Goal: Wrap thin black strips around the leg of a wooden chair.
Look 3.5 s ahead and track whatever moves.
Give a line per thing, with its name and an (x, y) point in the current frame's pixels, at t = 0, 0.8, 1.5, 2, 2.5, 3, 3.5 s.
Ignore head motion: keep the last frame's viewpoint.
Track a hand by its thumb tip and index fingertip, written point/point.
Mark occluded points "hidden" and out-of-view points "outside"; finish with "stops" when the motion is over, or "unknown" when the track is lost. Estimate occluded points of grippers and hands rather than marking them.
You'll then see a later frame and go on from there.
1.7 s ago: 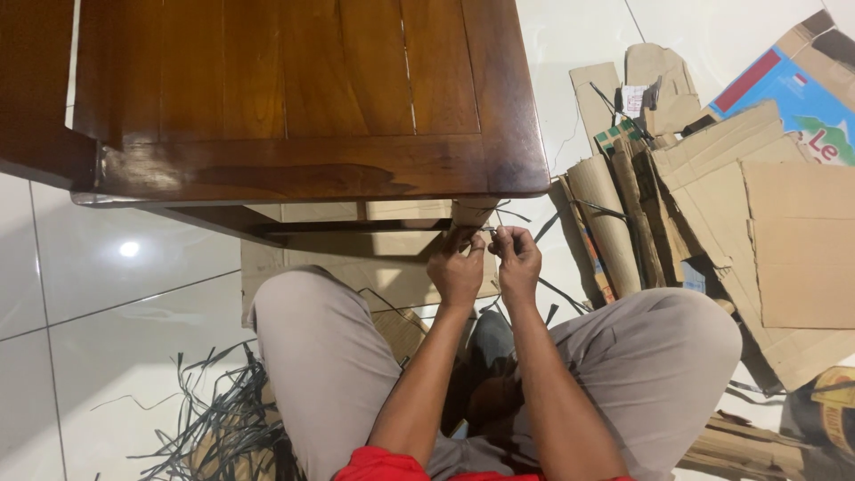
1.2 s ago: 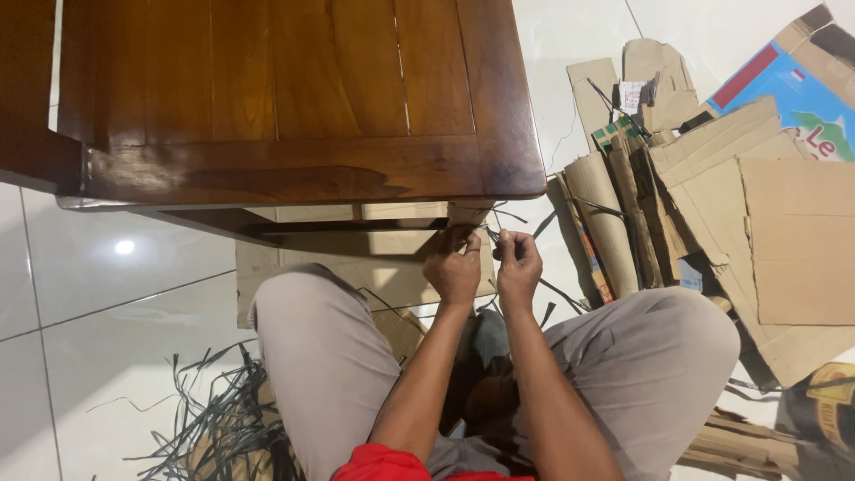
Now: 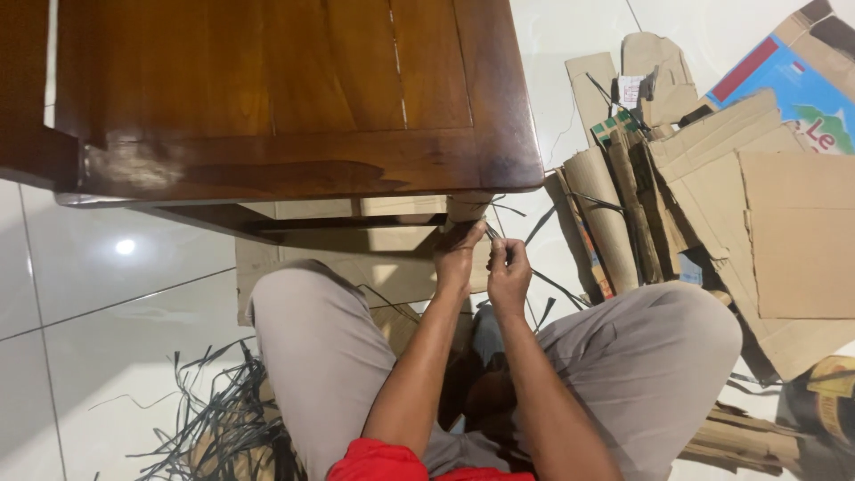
thin black strip: (490, 234) (463, 232) stops
thin black strip: hidden hidden hidden (258, 372) (344, 315) (343, 307) (372, 286)
left hand: (488, 225)/(469, 227) (387, 271)/(384, 272) (325, 319)/(328, 320) (269, 370)/(264, 373) (309, 315)/(304, 307) (330, 288)/(322, 282) (333, 283)/(328, 280)
right hand: (501, 242)/(496, 249) (452, 285)/(448, 285) (390, 337)/(392, 334) (388, 296)/(391, 289) (367, 303)/(365, 303) (350, 312)/(350, 313) (414, 284)/(409, 285)

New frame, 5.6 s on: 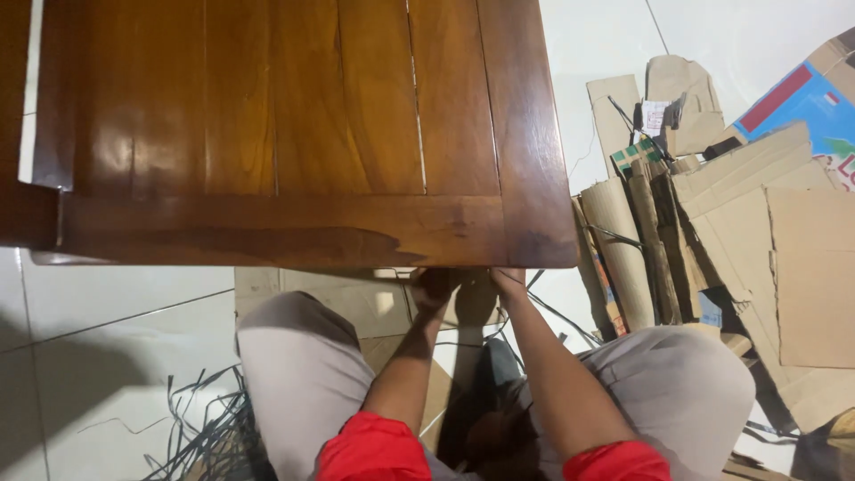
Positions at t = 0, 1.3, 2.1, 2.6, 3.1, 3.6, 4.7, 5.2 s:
thin black strip: hidden (462, 286) (458, 274) (465, 276) (475, 273) (475, 263) (480, 267) (466, 272)
left hand: (428, 269)/(441, 255) (464, 281)/(456, 280) (441, 273)/(445, 270) (458, 282)/(460, 287) (464, 282)/(461, 280) (459, 272)/(448, 271) (429, 270)/(428, 270) (459, 263)/(455, 269)
right hand: (492, 249)/(493, 252) (461, 301)/(463, 294) (459, 275)/(459, 266) (464, 271)/(464, 266) (482, 267)/(488, 266) (491, 252)/(490, 246) (483, 253)/(481, 259) (468, 273)/(468, 273)

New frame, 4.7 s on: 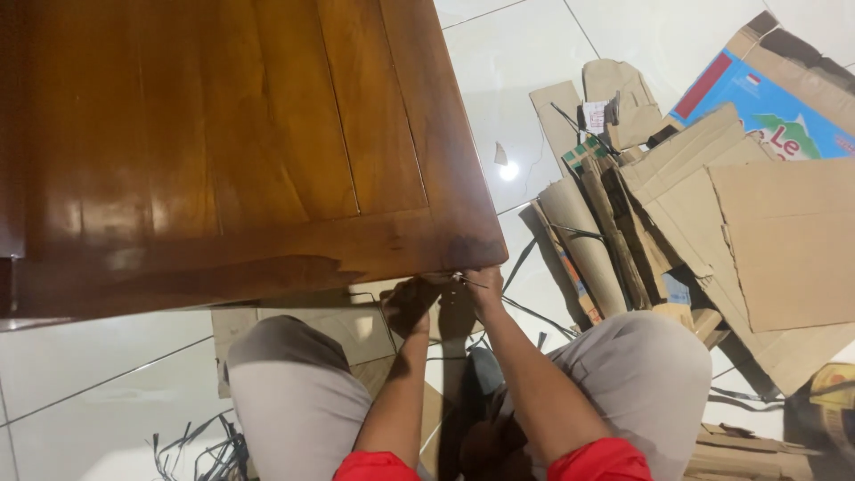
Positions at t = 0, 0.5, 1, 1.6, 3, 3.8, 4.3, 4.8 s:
thin black strip: (461, 279) (448, 286) (451, 294) stops
left hand: (413, 289)/(411, 290) (442, 278)/(439, 284) (447, 279)/(441, 286) (454, 285)/(449, 283) (441, 291)/(439, 292) (450, 291)/(446, 289) (450, 287)/(446, 285) (453, 291)/(450, 291)
right hand: (461, 265)/(461, 271) (449, 287)/(449, 287) (452, 304)/(449, 300) (450, 306)/(453, 296) (457, 305)/(460, 308) (455, 302)/(455, 297) stops

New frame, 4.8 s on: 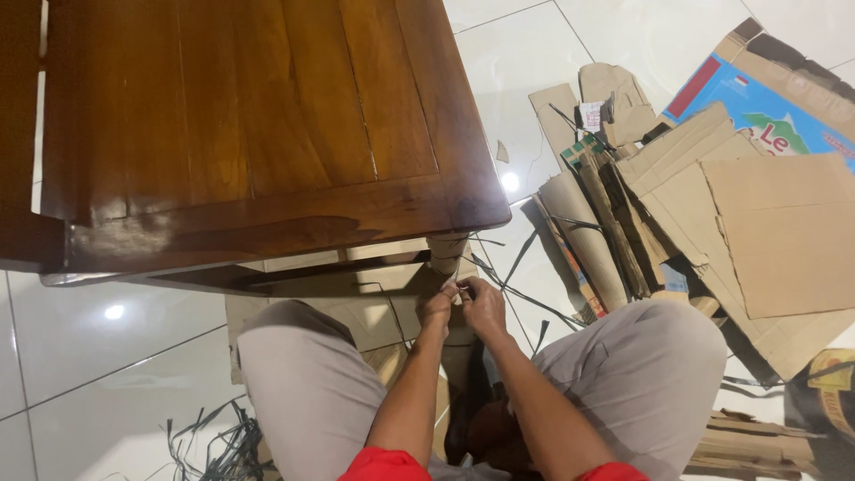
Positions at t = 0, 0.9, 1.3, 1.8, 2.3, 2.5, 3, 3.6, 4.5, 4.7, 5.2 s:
thin black strip: (458, 287) (455, 282) (455, 275) (458, 275) (459, 275) (458, 275) (457, 279) (462, 270) stops
right hand: (462, 293)/(459, 286) (462, 293)/(458, 286) (457, 279)/(459, 284) (460, 280)/(460, 284) (459, 282)/(459, 284) (456, 282)/(458, 286) (463, 282)/(464, 280) (469, 278)/(475, 270) (460, 273)/(459, 274) (464, 271)/(461, 276) (470, 264)/(469, 269)

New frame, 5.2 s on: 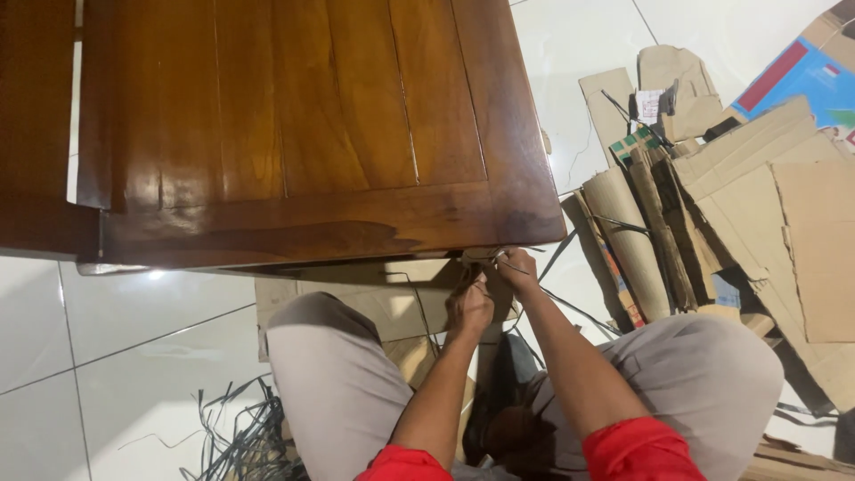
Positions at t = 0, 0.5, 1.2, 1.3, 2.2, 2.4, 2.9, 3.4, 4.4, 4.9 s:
thin black strip: (493, 263) (489, 267) (494, 273) (495, 274) (487, 280) (488, 279) (493, 269) (484, 272) (487, 273) (492, 266)
left hand: (481, 282)/(488, 289) (483, 273)/(485, 278) (486, 272)/(487, 276) (487, 273)/(487, 277) (486, 264)/(471, 267) (489, 262)/(476, 262) (489, 265)/(481, 271) (484, 270)/(476, 272) (481, 279)/(482, 273) (481, 269)/(474, 270)
right hand: (500, 257)/(498, 262) (490, 265)/(487, 256) (492, 270)/(493, 266) (491, 270)/(492, 267) (489, 274)/(487, 267) (491, 272)/(489, 267) (488, 266)/(491, 264) stops

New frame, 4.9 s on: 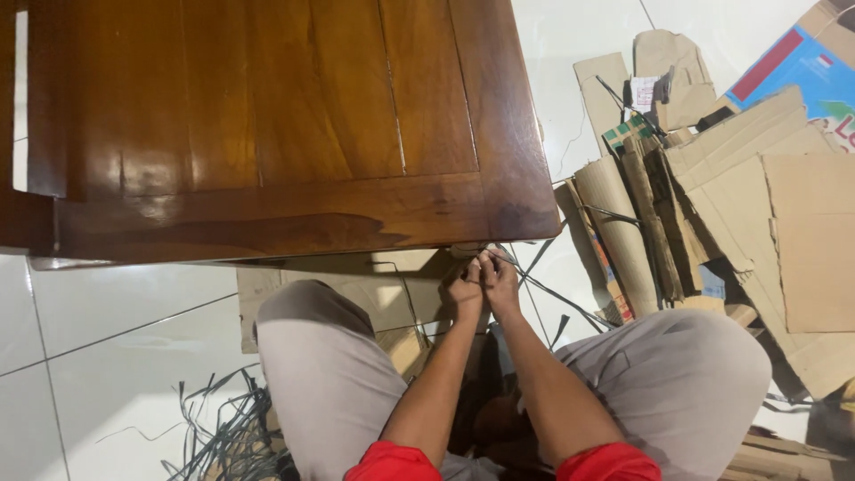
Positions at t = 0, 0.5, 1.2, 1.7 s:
right hand: (483, 256)/(478, 259) (481, 257)/(482, 257) (494, 249)/(497, 259) (506, 246)/(505, 257)

